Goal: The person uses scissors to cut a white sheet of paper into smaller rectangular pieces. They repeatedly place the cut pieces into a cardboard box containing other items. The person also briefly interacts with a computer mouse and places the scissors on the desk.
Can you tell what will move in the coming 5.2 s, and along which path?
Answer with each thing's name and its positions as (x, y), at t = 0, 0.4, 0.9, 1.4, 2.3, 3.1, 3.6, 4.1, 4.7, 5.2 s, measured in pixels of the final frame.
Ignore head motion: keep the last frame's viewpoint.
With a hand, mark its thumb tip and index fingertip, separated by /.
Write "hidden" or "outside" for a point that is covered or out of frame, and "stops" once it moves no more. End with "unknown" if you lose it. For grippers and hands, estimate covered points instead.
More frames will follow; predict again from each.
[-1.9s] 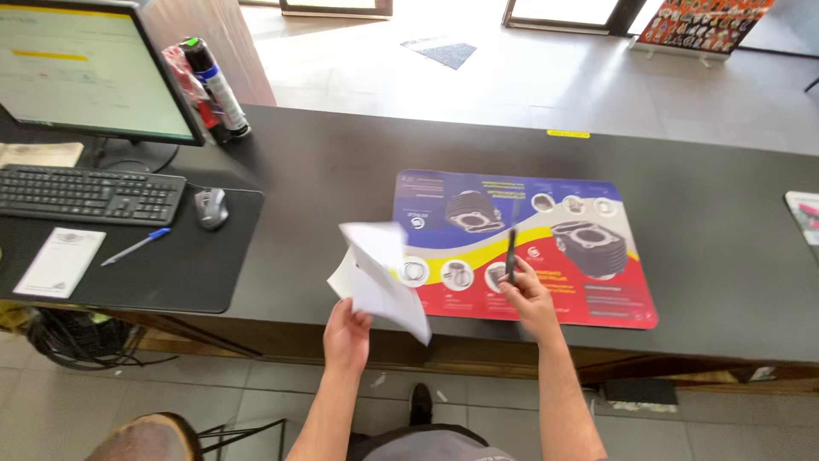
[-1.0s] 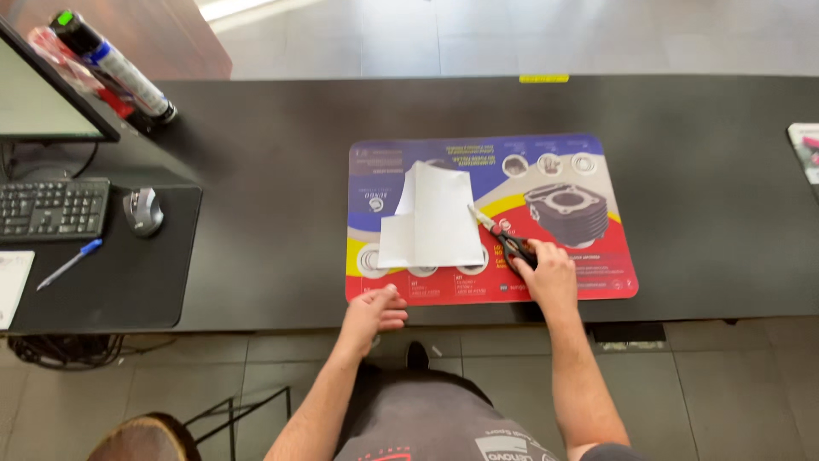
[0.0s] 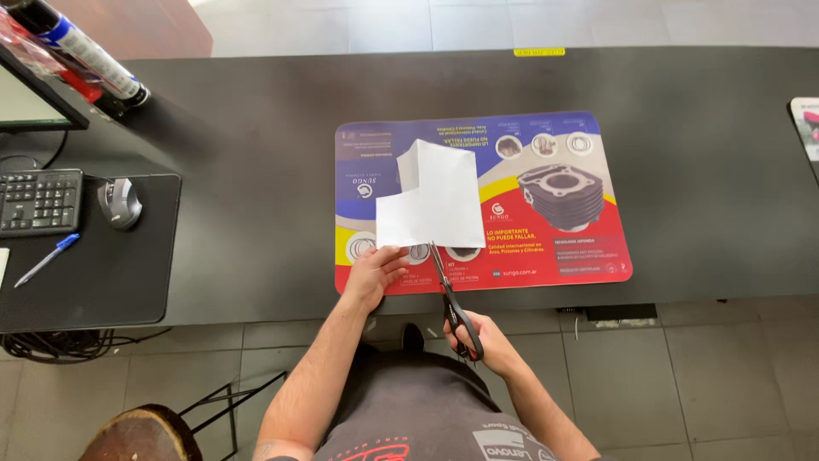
large white paper sheet: (436, 200) (449, 200) (449, 205) (448, 203) (452, 210) (451, 210) (451, 210) (453, 215) stops
black and red scissors: (450, 301) (441, 309) (441, 300) (440, 300) (440, 299) (438, 299) (436, 299) (436, 293) stops
left hand: (398, 247)/(394, 247) (412, 250)/(417, 251) (411, 256)/(417, 256) (414, 247)/(419, 254) (422, 257)/(423, 257) (421, 256)/(422, 258) (420, 257)/(421, 258) (422, 260)/(422, 263) (423, 263)/(423, 267) (420, 263)/(419, 269)
right hand: (451, 329)/(445, 332) (441, 333)/(439, 344) (436, 319)/(435, 331) (433, 319)/(431, 330) (435, 315)/(428, 326) (429, 320)/(429, 331) (425, 322)/(430, 333) (427, 314)/(429, 326) stops

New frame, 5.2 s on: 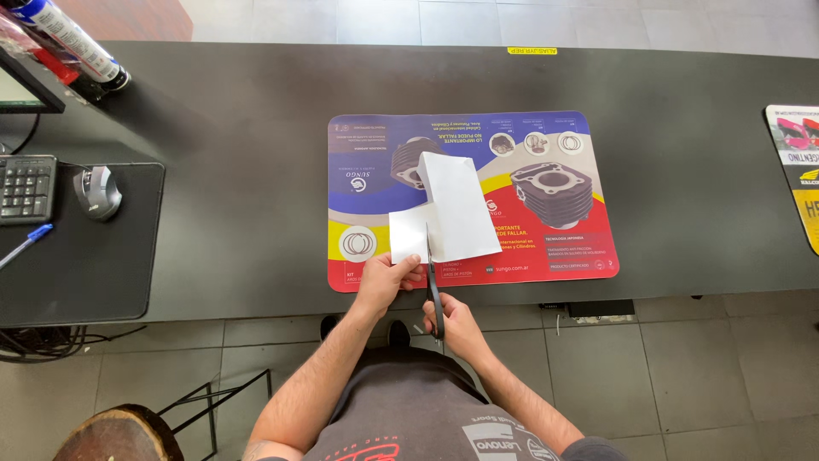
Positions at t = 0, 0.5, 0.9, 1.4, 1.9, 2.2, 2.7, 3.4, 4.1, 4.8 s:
large white paper sheet: (453, 210) (447, 203) (450, 202) (452, 205) (452, 205) (451, 207) (451, 207) (453, 207) (442, 190) (442, 190)
black and red scissors: (434, 282) (433, 284) (433, 283) (434, 278) (434, 277) (433, 277) (430, 275) (432, 270) (426, 261) (410, 241)
small white paper rectangle: hidden hidden hidden hidden hidden hidden hidden hidden (397, 237) (329, 311)
left hand: (417, 257)/(415, 263) (402, 233)/(409, 249) (411, 221)/(409, 222) (412, 227)/(408, 229) (411, 230)/(408, 230) (410, 234)/(406, 232) (407, 235)/(404, 234) (408, 239)/(405, 236) (400, 240)/(397, 238) (325, 309)/(332, 309)
right hand: (424, 302)/(424, 314) (426, 304)/(426, 315) (426, 303)/(426, 314) (425, 298)/(427, 308) (424, 300)/(427, 311) (424, 298)/(426, 309) (422, 297)/(425, 308) (422, 288)/(426, 300) (416, 285)/(423, 295) (432, 254)/(440, 236)

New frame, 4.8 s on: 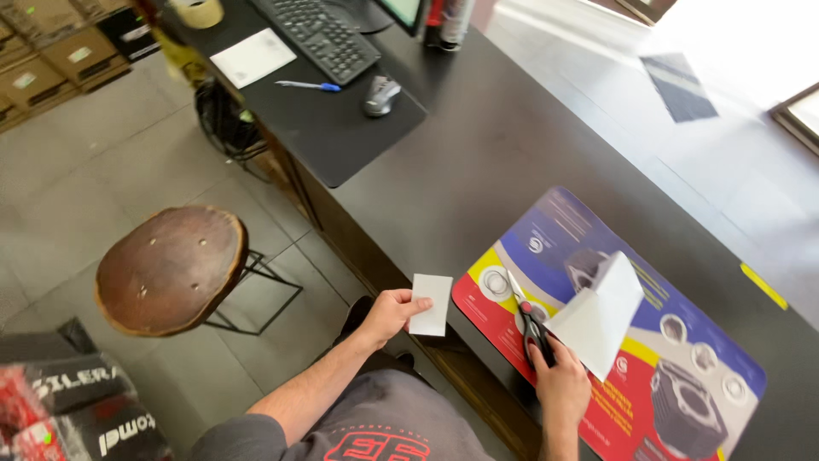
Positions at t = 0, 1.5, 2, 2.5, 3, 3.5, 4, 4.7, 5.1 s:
small white paper rectangle: (430, 305) (443, 242) (440, 232) (435, 239) (391, 296) (396, 288) (389, 261) (410, 248) (408, 247)
open cardboard box with bagged parts: hidden hidden hidden (292, 48) (446, 201) (465, 211) stops
right hand: (532, 346)/(548, 340) (434, 260)/(423, 267) (432, 249)/(427, 252) (430, 251)/(424, 253) (398, 304)/(400, 301) (400, 304)/(404, 308) (395, 283)/(403, 288) (413, 269)/(431, 276) (413, 269)/(431, 275)

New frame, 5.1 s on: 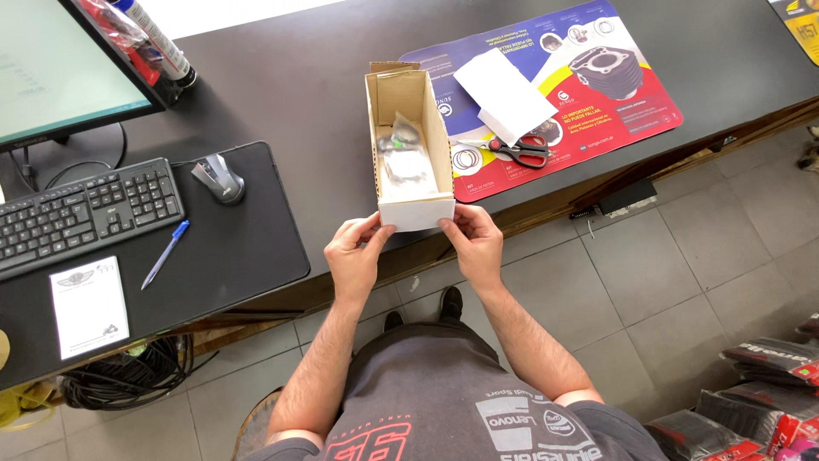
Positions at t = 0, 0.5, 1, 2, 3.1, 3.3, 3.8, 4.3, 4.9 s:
black and red scissors: (511, 150) (511, 150) (511, 150) (511, 150) (511, 150) (517, 147) (505, 154) (503, 151) (523, 172)
small white paper rectangle: (417, 215) (416, 213) (415, 215) (387, 261) (499, 189) (486, 176) (482, 173) (461, 141) (480, 94)
open cardboard box with bagged parts: (409, 146) (408, 146) (409, 146) (362, 173) (379, 168) stops
left hand: (393, 227)/(377, 212) (386, 224)/(376, 212) (386, 225)/(376, 213) (364, 274)/(355, 270) (496, 204)/(500, 208) (492, 196)/(493, 200) (477, 192)/(473, 191) (468, 155)/(467, 159) (495, 109)/(485, 115)
right hand: (440, 220)/(451, 207) (449, 217)/(454, 207) (447, 219)/(452, 209) (420, 256)/(420, 256) (518, 147)/(517, 128) (537, 149)/(535, 142) (517, 173)/(519, 157) (515, 179)/(508, 171) (527, 205)/(501, 192)

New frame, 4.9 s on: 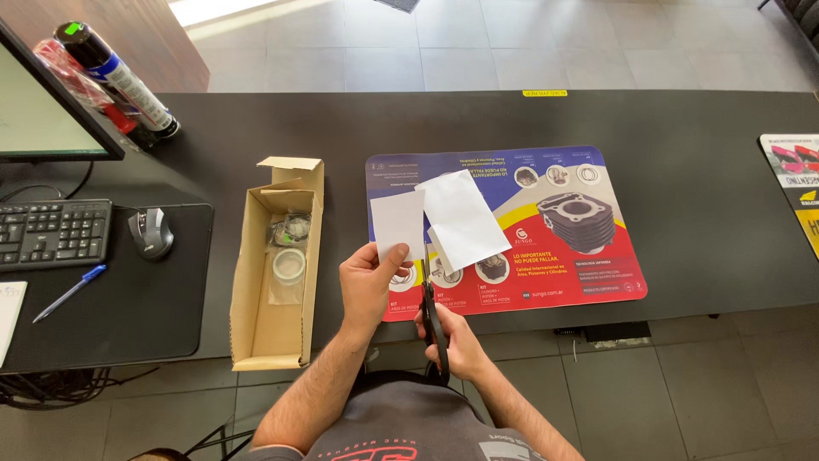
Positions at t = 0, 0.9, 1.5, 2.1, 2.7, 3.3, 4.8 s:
small white paper rectangle: (398, 227) (403, 230) (402, 228) (402, 229) (401, 232) (405, 237) (411, 246)
left hand: (407, 247)/(401, 247) (412, 253)/(407, 254) (411, 251)/(406, 253) (411, 252)/(407, 254) (411, 255)/(406, 257) (414, 259)/(409, 258) (420, 269)/(415, 270)
right hand: (421, 353)/(416, 321) (421, 355)/(419, 326) (418, 336)/(419, 327) stops

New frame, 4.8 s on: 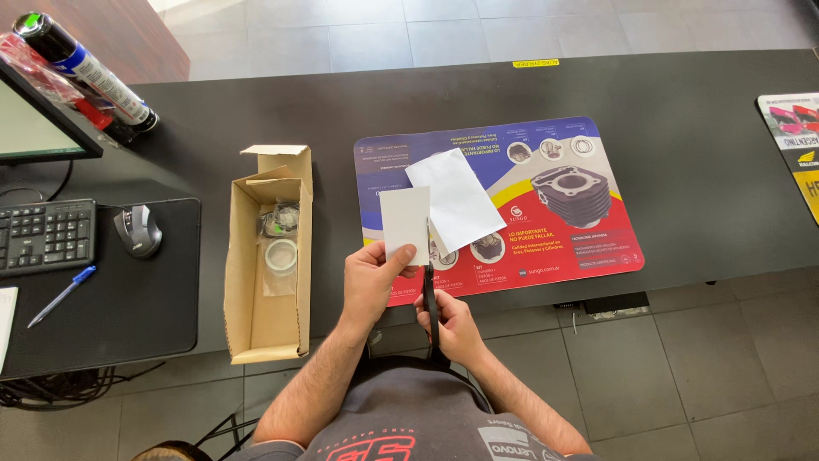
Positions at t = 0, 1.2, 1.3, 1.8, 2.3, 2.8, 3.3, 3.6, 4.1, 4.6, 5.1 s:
black and red scissors: (430, 287) (431, 285) (431, 285) (432, 284) (432, 283) (432, 283) (432, 284) (432, 283) (431, 276) (434, 262) (435, 253)
small white paper rectangle: (404, 227) (410, 230) (410, 230) (412, 232) (413, 235) (413, 237) (413, 242) (411, 243) (412, 240) (406, 236) (379, 238)
left hand: (415, 249)/(409, 251) (422, 252)/(417, 254) (422, 252)/(416, 255) (423, 255)/(417, 257) (422, 257)/(417, 260) (422, 258)/(417, 261) (423, 263)/(417, 265) (423, 265)/(418, 266) (422, 257)/(418, 261) (413, 251)/(410, 254) (389, 255)/(389, 254)
right hand: (417, 312)/(417, 307) (418, 308)/(417, 304) (418, 308)/(417, 304) (419, 305)/(419, 302) (420, 304)/(419, 300) (419, 302)/(418, 299) (419, 301)/(418, 299) (419, 297)/(418, 297) (423, 286)/(419, 293) (424, 279)/(423, 288) (440, 280)/(452, 261)

